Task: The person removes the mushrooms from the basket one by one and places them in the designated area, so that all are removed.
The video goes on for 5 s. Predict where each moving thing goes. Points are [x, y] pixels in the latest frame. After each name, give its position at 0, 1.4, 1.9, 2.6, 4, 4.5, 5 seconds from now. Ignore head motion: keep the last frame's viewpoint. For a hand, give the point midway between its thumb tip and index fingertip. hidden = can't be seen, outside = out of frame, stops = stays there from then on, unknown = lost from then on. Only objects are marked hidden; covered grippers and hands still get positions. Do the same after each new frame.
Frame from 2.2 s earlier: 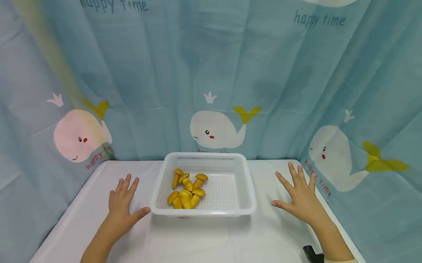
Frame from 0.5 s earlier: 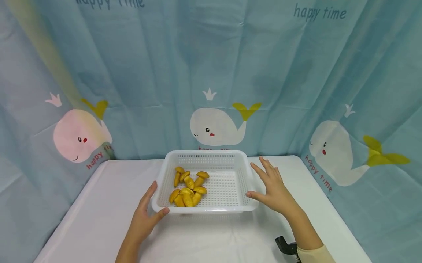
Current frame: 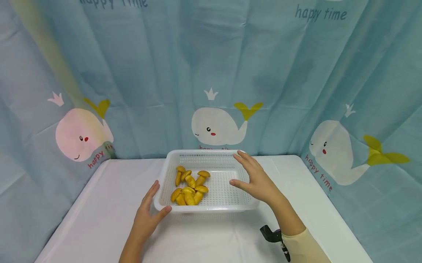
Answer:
yellow mushroom: [202, 178] [202, 178] [202, 178] [202, 178] [201, 173] [205, 171] [210, 169]
right hand: [228, 170] [198, 152] [196, 162] [199, 173] [199, 171] [204, 167] [209, 165]

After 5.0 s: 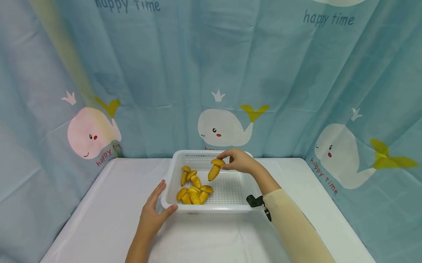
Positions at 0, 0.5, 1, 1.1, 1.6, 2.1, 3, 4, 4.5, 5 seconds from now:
yellow mushroom: [216, 169] [221, 167] [225, 171] [228, 172] [240, 179] [252, 186] [266, 189] [276, 186] [274, 189] [270, 184]
right hand: [215, 165] [220, 163] [224, 166] [227, 167] [239, 173] [252, 180] [265, 182] [275, 181] [272, 183] [267, 178]

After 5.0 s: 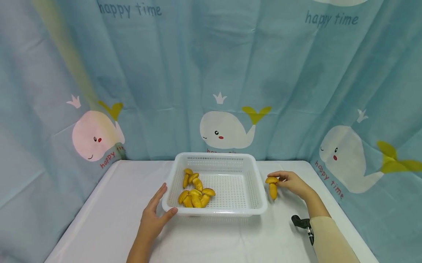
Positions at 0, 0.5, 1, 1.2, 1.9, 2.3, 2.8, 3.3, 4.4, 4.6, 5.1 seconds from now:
right hand: [270, 181] [269, 181] [268, 182] [269, 183] [271, 178] [269, 166] [260, 153] [237, 146] [205, 152] [202, 156] [194, 164]

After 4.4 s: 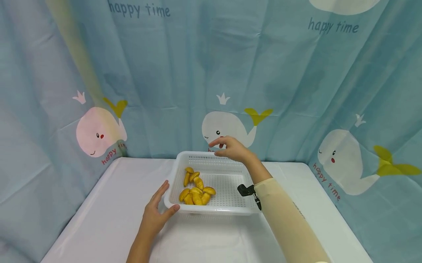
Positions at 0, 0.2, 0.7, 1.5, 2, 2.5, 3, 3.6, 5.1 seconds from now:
yellow mushroom: [198, 180] [198, 180] [198, 180] [198, 180] [198, 180] [197, 181] [195, 176] [198, 169] [231, 184]
right hand: [208, 151] [204, 155] [196, 163] [191, 171] [191, 176] [190, 176] [189, 171] [192, 162] [228, 176]

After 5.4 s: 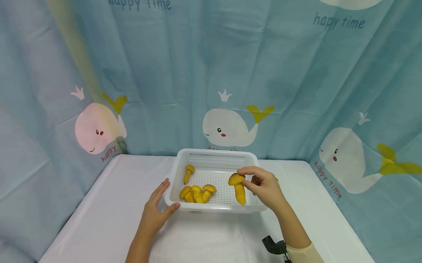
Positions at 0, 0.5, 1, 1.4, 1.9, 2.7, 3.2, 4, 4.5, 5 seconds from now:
yellow mushroom: [239, 188] [248, 192] [253, 188] [260, 186] [268, 184] [280, 180] [283, 180] [289, 182] stops
right hand: [236, 180] [246, 183] [252, 180] [259, 177] [267, 176] [281, 171] [283, 171] [289, 174] stops

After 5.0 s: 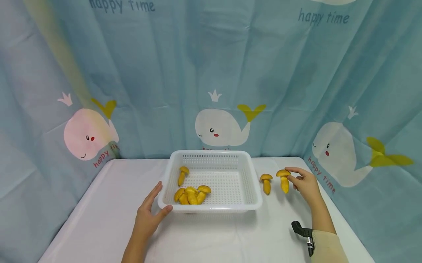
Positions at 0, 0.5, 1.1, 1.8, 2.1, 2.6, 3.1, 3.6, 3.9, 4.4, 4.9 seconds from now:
right hand: [284, 174] [282, 175] [280, 175] [280, 177] [279, 177] [278, 166] [259, 156] [237, 153] [223, 153] [207, 153] [196, 155]

